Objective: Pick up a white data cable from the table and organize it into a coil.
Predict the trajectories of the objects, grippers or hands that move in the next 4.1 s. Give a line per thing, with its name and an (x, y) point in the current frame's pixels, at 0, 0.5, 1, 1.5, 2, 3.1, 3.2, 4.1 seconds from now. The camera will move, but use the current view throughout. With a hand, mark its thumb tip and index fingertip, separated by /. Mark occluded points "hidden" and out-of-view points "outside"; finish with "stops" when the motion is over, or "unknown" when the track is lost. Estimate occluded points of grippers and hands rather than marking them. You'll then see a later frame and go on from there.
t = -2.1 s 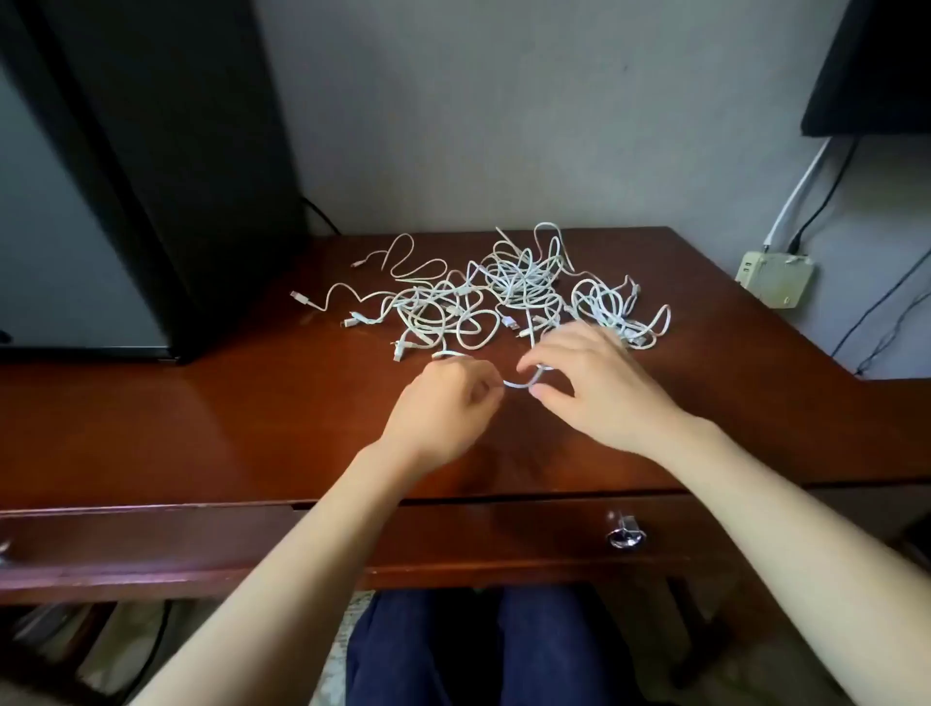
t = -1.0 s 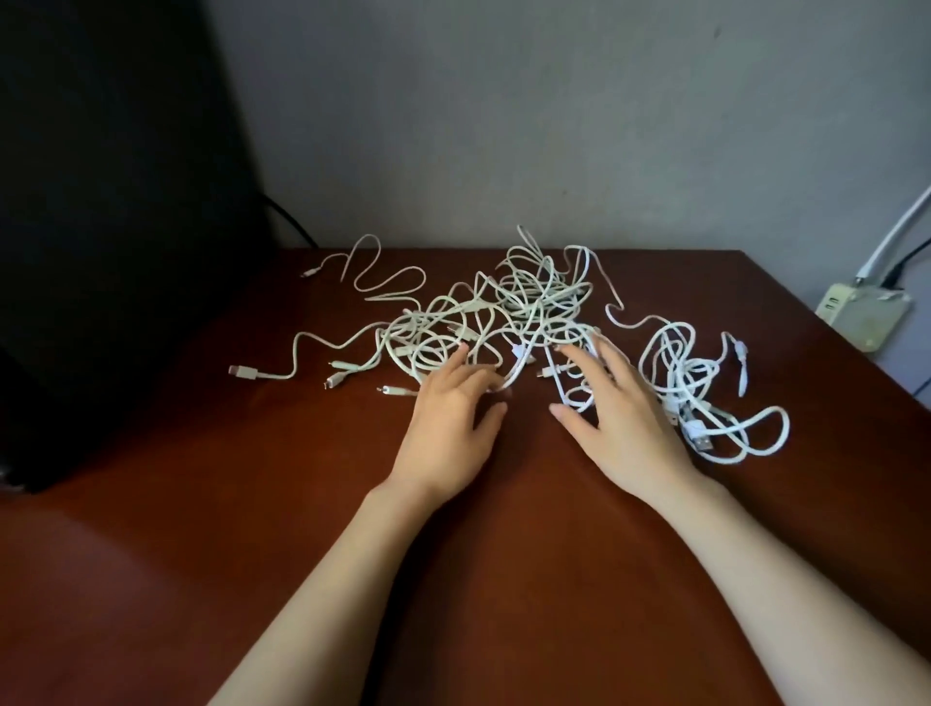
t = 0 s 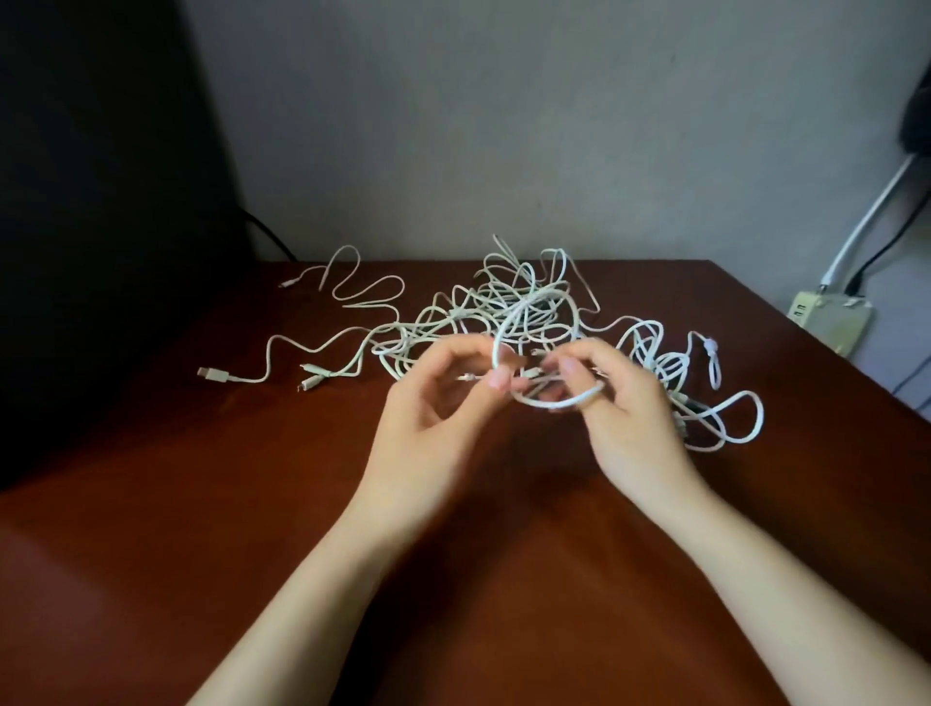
thick white data cable: (527, 349) (569, 333) (636, 303) (636, 340) (569, 404) (520, 428) (514, 434) (578, 404)
tangle of off-white cables: (444, 328) (444, 328) (444, 328) (444, 328) (444, 328) (444, 328) (444, 328) (457, 365)
left hand: (516, 371)/(516, 358) (464, 394)/(457, 391) (452, 375)/(439, 378) (529, 428)/(529, 341) (509, 383)/(527, 347) (488, 377)/(499, 359) (483, 380)/(510, 375) (487, 358)/(508, 352)
right hand: (555, 363)/(536, 366) (565, 352)/(565, 343) (630, 319)/(640, 302) (596, 340)/(589, 331) (576, 358)/(551, 370) (519, 427)/(497, 418) (518, 429)/(494, 419) (552, 380)/(551, 329)

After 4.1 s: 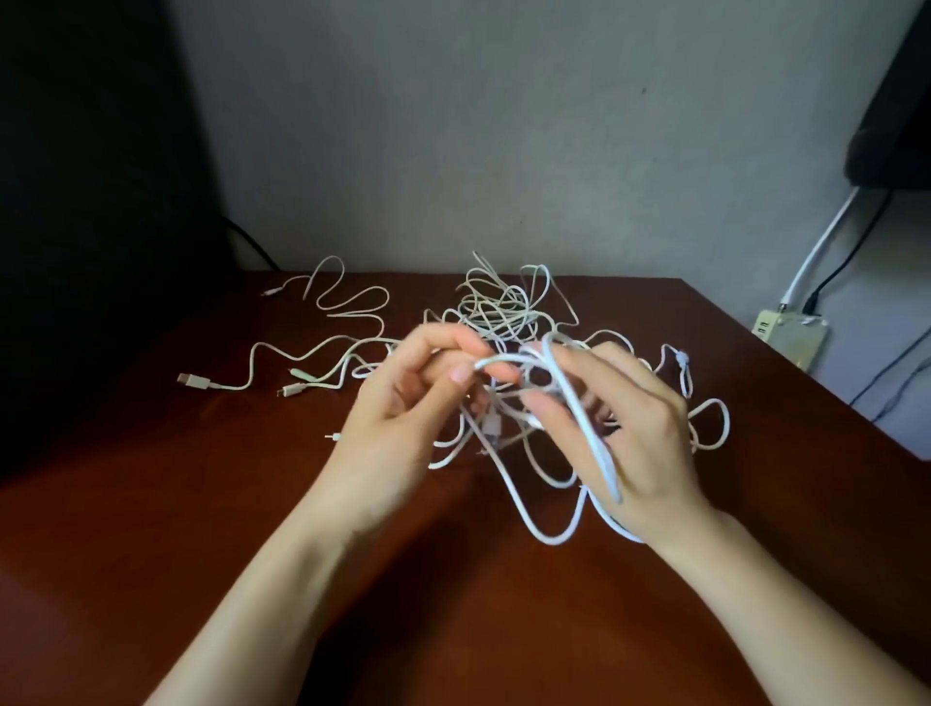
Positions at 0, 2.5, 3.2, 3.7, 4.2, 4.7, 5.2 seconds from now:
thick white data cable: (560, 408) (560, 420) (566, 413) (640, 350) (593, 375) (546, 384) (694, 347)
tangle of off-white cables: (444, 371) (454, 369) (432, 382) (457, 398) (475, 395) (465, 406) (431, 391)
left hand: (475, 362)/(496, 356) (454, 398)/(455, 417) (516, 422)/(524, 419) (419, 348)/(437, 348) (441, 352)/(469, 365) (421, 348)/(444, 374) (198, 370)/(217, 367)
right hand: (536, 385)/(534, 336) (498, 417)/(475, 445) (525, 411)/(528, 327) (613, 373)/(652, 269) (581, 411)/(586, 278) (532, 388)/(534, 385) (677, 303)/(655, 340)

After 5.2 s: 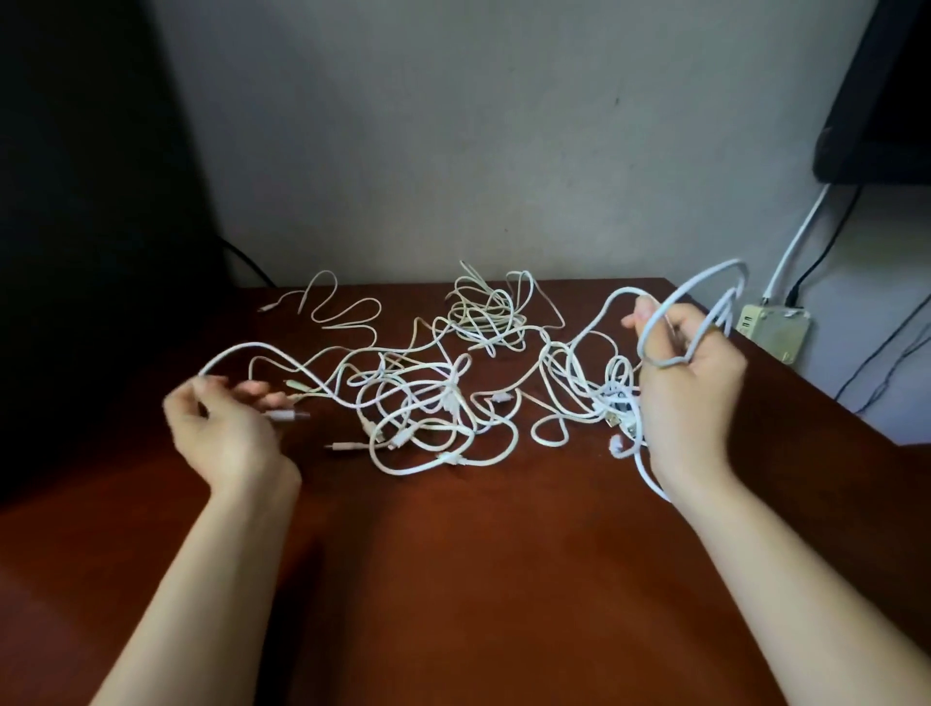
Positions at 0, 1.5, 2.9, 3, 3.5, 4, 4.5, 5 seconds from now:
thick white data cable: (662, 342) (607, 370) (567, 412) (557, 410) (438, 345) (491, 364) (498, 374) (438, 345)
tangle of off-white cables: (422, 396) (405, 337) stops
left hand: (199, 384)/(216, 380) (544, 457)/(554, 388) (354, 354)/(368, 351) (355, 353)/(367, 347) (359, 350)/(372, 341) (426, 384)/(448, 374) (507, 440)/(491, 352) (430, 383)/(436, 318)
right hand: (644, 302)/(626, 337) (586, 312)/(569, 326) (523, 443)/(555, 374) (527, 456)/(538, 354) (540, 359)/(570, 405) (501, 382)/(494, 398) (519, 372)/(497, 395) (494, 390)/(496, 373)

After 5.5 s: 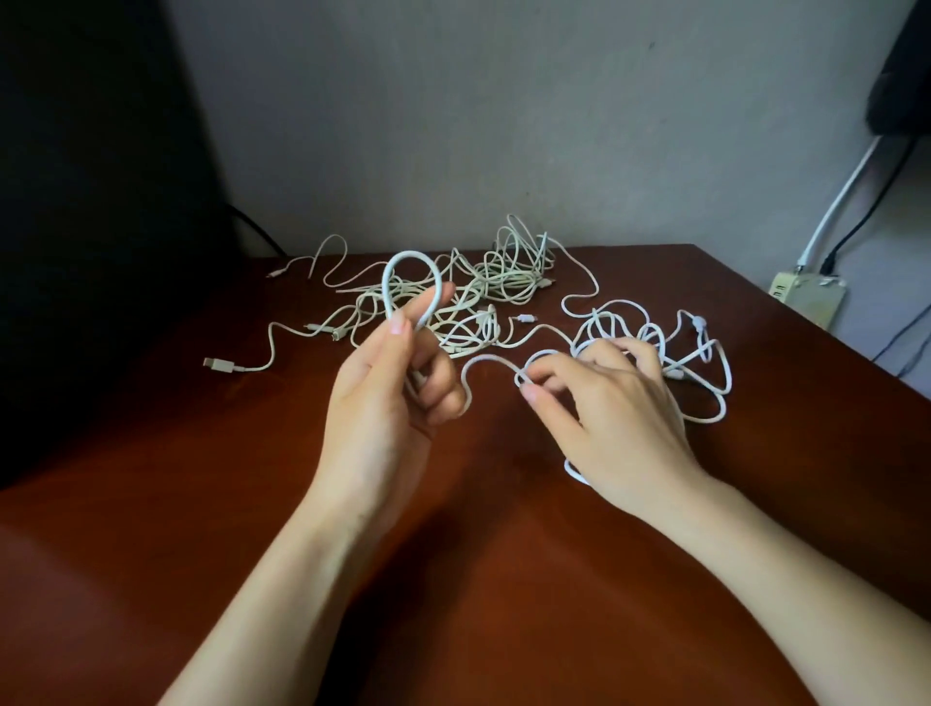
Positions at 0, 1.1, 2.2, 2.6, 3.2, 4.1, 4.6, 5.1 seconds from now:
thick white data cable: (436, 313) (488, 365) (402, 343) (431, 343) (478, 373) (401, 351) (429, 356) (470, 378)
left hand: (412, 312)/(456, 285) (475, 368)/(501, 373) (385, 324)/(426, 311) (424, 319)/(469, 309) (483, 352)/(536, 356) (448, 340)/(465, 337) (454, 314)/(470, 338) (505, 365)/(528, 368)
right hand: (530, 379)/(531, 381) (544, 362)/(542, 355) (521, 395)/(492, 318) (569, 333)/(540, 305) (584, 314)/(562, 390) (534, 377)/(525, 381) (525, 390)/(510, 418) (492, 423)/(491, 445)

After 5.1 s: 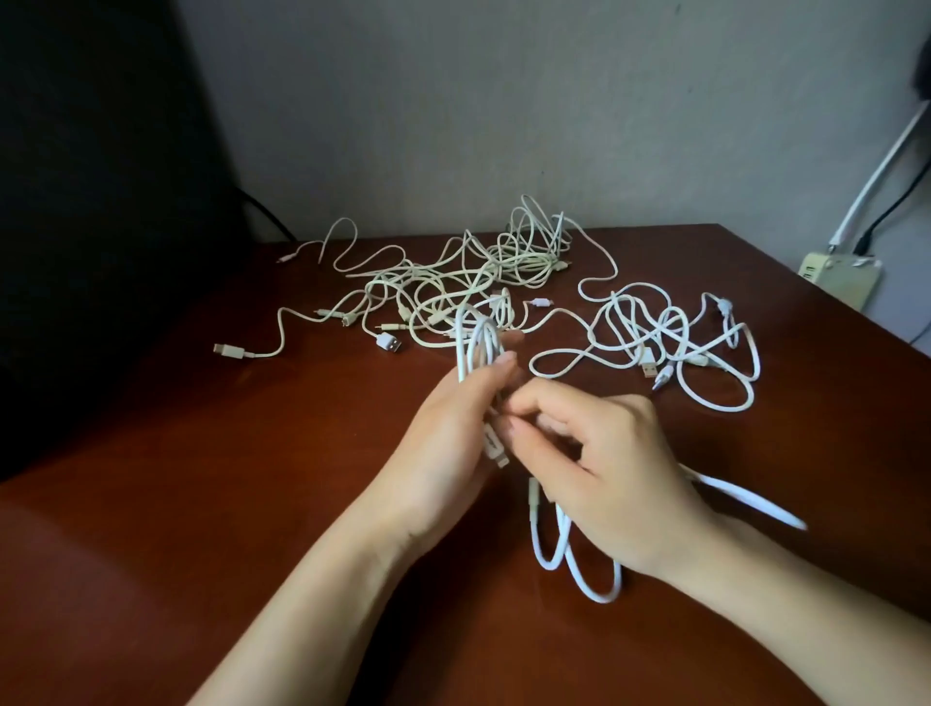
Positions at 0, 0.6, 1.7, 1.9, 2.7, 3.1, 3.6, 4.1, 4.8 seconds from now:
thick white data cable: (483, 364) (331, 349) (372, 335) (406, 355) (471, 379) (371, 343) (471, 370) (462, 389) (352, 353)
left hand: (520, 350)/(544, 353) (304, 305)/(373, 282) (407, 303)/(453, 289) (432, 329)/(479, 331) (519, 366)/(536, 363) (415, 320)/(436, 326) (507, 312)/(548, 351) (485, 340)/(537, 369) (311, 276)/(408, 263)
right hand: (506, 412)/(505, 435) (514, 412)/(514, 419) (529, 387)/(549, 402) (575, 328)/(586, 350) (597, 308)/(603, 331) (539, 385)/(523, 388) (528, 379)/(509, 357) (482, 445)/(468, 411) (504, 426)/(501, 456)

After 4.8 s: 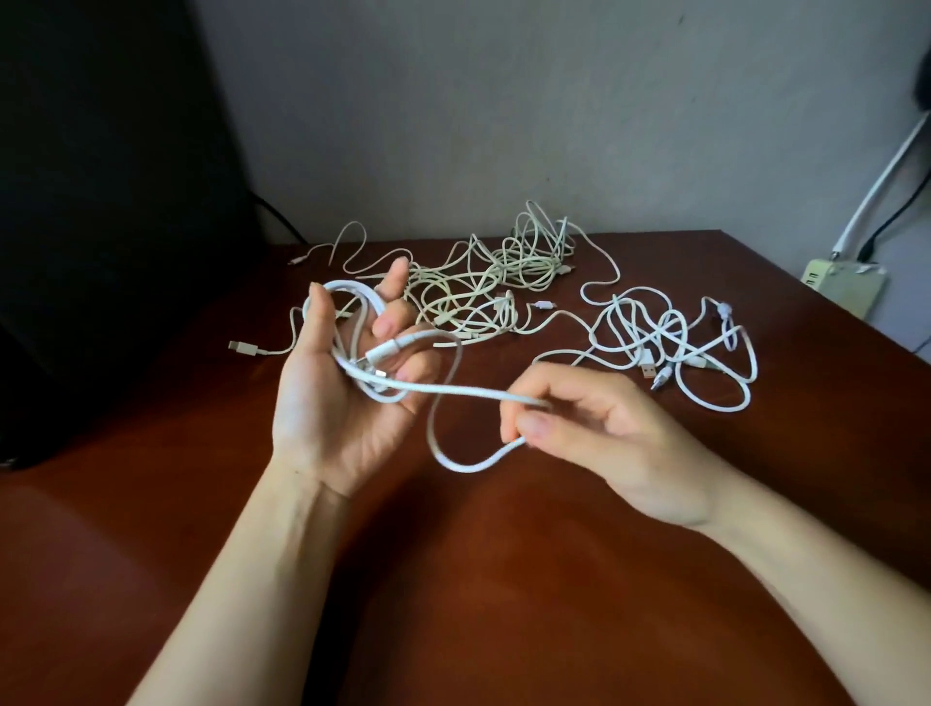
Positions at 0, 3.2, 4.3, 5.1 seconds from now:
thick white data cable: (364, 346) (467, 404) (543, 442) (541, 413)
left hand: (326, 275)/(416, 264) (498, 396)/(511, 381) (581, 472)/(597, 464) (493, 315)/(513, 417)
right hand: (505, 417)/(502, 445) (490, 455)/(464, 436) (525, 378)/(545, 389) (530, 342)/(541, 376)

